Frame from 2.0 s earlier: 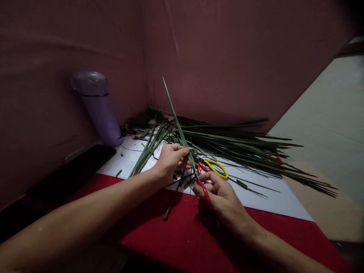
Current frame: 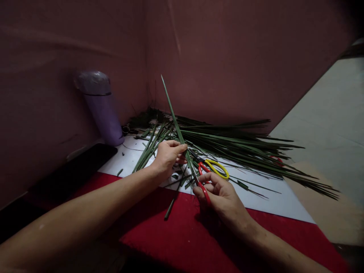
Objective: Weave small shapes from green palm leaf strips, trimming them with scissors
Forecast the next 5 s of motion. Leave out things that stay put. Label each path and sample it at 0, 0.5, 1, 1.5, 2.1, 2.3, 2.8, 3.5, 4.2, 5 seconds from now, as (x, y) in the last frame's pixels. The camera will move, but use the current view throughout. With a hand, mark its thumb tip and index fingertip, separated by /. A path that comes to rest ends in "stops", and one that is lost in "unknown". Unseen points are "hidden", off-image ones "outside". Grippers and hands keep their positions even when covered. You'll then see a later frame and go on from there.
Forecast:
left hand: (188, 146)/(185, 149) (190, 148)/(186, 151) (191, 150)/(186, 153) (192, 150)/(187, 153) (194, 149)/(189, 152) (194, 149)/(189, 152) (195, 150)/(189, 153) (190, 146)/(186, 151) stops

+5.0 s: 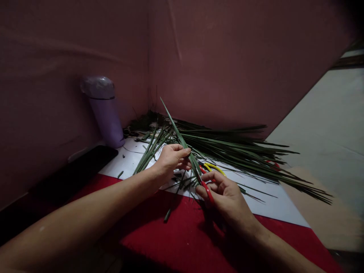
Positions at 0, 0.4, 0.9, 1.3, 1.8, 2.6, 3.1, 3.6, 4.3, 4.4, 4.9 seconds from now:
red-handled scissors: (205, 186) (205, 186) (206, 184) (206, 183) (208, 183) (207, 184) (215, 177) (214, 183) (211, 181) (211, 182) (208, 184)
right hand: (198, 188)/(201, 184) (197, 189)/(201, 183) (199, 186)/(203, 182) (199, 185)/(202, 180) (199, 185)/(203, 181) (199, 185)/(202, 182) (208, 176)/(210, 173) (205, 180)/(207, 183) (204, 180)/(205, 180) (203, 182)/(204, 181) (200, 184)/(203, 181)

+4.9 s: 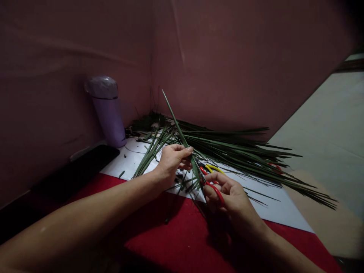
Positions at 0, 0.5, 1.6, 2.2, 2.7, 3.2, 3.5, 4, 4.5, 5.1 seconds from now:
long green palm leaf strip: (189, 150) (189, 151) (191, 152) (189, 151) (190, 149) (193, 150) (193, 145) (186, 141) stops
red-handled scissors: (210, 186) (210, 185) (214, 180) (215, 185) (216, 184) (213, 183) (215, 178) (210, 183) stops
left hand: (195, 148)/(190, 154) (195, 152)/(190, 155) (197, 153)/(193, 157) (194, 149)/(192, 154) (196, 150)/(192, 155) (199, 150)/(193, 157) (200, 146)/(195, 154) (193, 139)/(189, 148) stops
right hand: (202, 186)/(205, 183) (203, 185)/(205, 183) (208, 179)/(207, 178) (207, 179)/(206, 183) (207, 179)/(206, 182) (205, 181)/(207, 179) (208, 177)/(206, 177) (203, 182)/(203, 179) stops

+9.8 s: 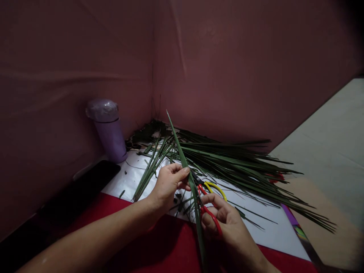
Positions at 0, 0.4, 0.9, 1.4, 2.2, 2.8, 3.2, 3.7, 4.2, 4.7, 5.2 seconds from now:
long green palm leaf strip: (188, 172) (189, 174) (190, 176) (190, 177) (189, 176) (190, 177) (191, 179) (188, 178) (188, 179) stops

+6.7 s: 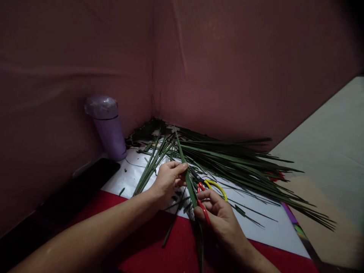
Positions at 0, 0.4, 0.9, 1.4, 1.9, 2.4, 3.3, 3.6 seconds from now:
red-handled scissors: (202, 206) (202, 206) (202, 204) (202, 203) (202, 203) (202, 204) (202, 199) (202, 199)
right hand: (194, 207)/(197, 201) (194, 205)/(196, 200) (195, 203)/(197, 197) (194, 202)/(197, 197) (194, 202)/(196, 196) (193, 203)/(196, 196) (194, 197)/(197, 193) (194, 198)/(196, 193)

